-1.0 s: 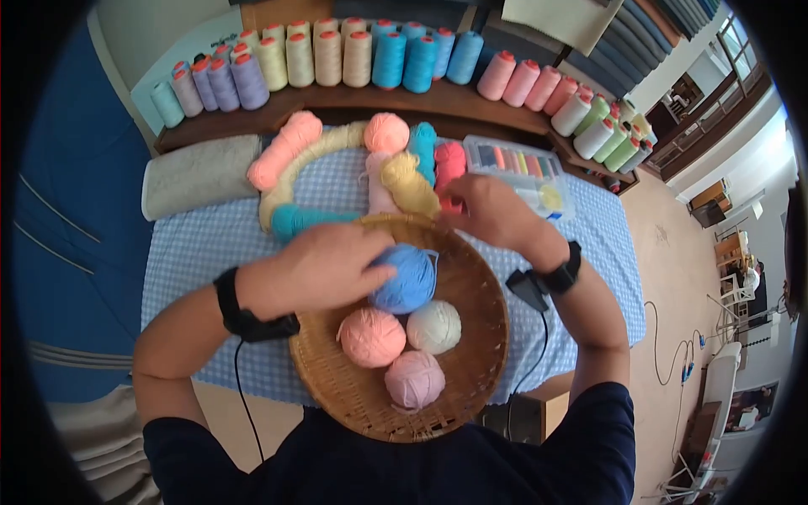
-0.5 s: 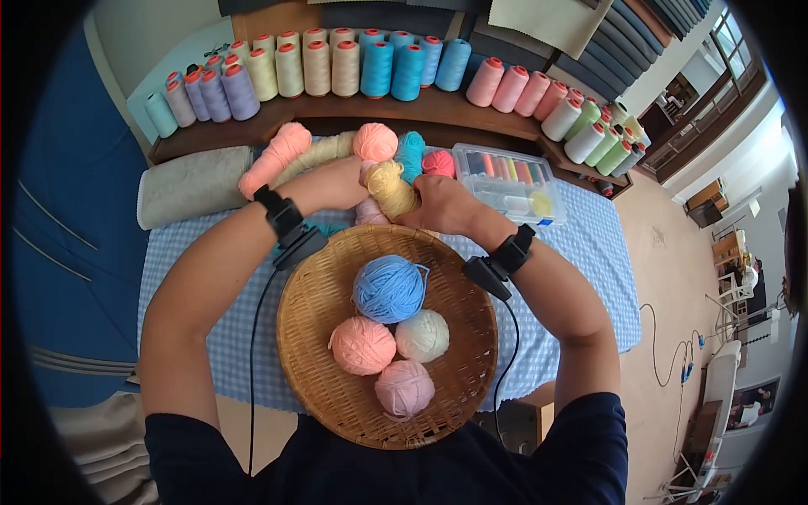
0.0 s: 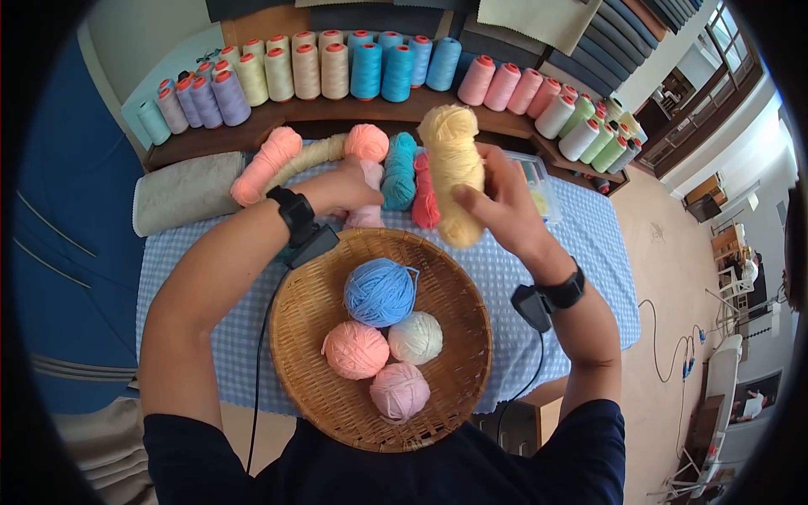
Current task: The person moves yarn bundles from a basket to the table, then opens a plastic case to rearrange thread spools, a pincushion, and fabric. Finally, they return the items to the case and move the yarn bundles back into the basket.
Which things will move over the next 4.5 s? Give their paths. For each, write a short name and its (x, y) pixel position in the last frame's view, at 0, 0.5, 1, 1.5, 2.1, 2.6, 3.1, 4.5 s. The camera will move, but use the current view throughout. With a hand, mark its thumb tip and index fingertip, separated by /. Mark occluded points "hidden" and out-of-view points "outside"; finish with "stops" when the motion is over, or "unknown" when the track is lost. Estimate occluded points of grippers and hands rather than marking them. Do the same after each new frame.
yellow yarn skein: (454, 174) (454, 311) (442, 313) (446, 314) (442, 298) (448, 319) (447, 320) hidden
pale pink yarn skein: (366, 197) (333, 254) (316, 302) (323, 286) stops
peach yarn ball: (366, 144) (366, 144) (366, 144) (370, 150) (452, 361) (438, 403) (428, 389) (428, 389)
teal yarn skein: (298, 239) (298, 239) (298, 239) (298, 239) (298, 239) (298, 239) (309, 234) (325, 388)
teal yarn skein: (399, 172) (399, 172) (399, 172) (399, 172) (399, 172) (399, 172) (407, 169) (438, 308)
left hand: (378, 197)/(351, 158) (333, 261)/(342, 201) (333, 267)/(317, 236) (361, 167)/(371, 132) (432, 384)/(462, 328) (436, 412)/(467, 378) (301, 240)/(321, 217) (297, 385)/(344, 364)
right hand: (448, 196)/(456, 155) (454, 337)/(469, 287) (445, 328)/(459, 291) (456, 316)/(466, 282) (448, 312)/(455, 281) (452, 315)/(463, 288) (423, 211)/(418, 186) (470, 374)/(455, 336)

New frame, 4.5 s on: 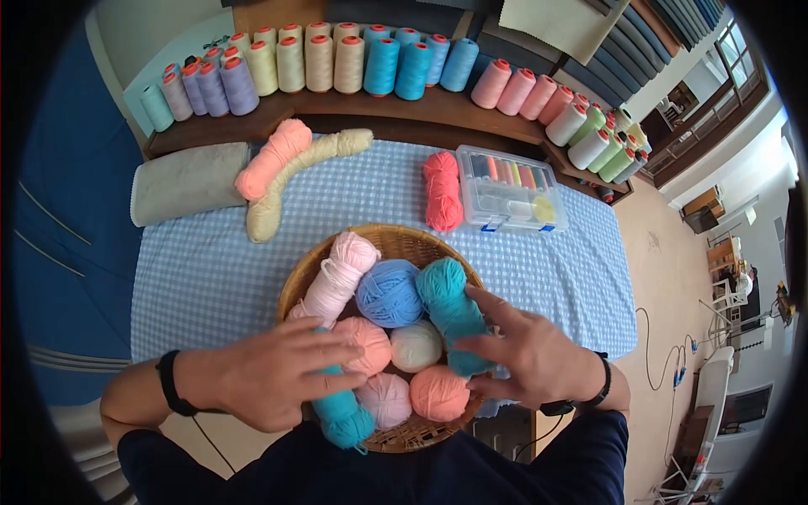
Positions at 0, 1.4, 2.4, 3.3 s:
teal yarn skein: (336, 394) (315, 393) stops
coral red yarn skein: (442, 192) (461, 213) (362, 350) (376, 349)
peach yarn skein: (273, 159) (358, 260) (356, 266) (355, 271)
long cream yarn hank: (290, 167) (290, 167) (290, 167) (384, 106)
left hand: (305, 390)/(355, 369) (341, 297)/(321, 259) (343, 297)/(327, 262) (332, 130)/(365, 67)
right hand: (481, 381)/(469, 343) (488, 252)/(468, 184) (426, 364)/(399, 346) (432, 213)/(440, 152)

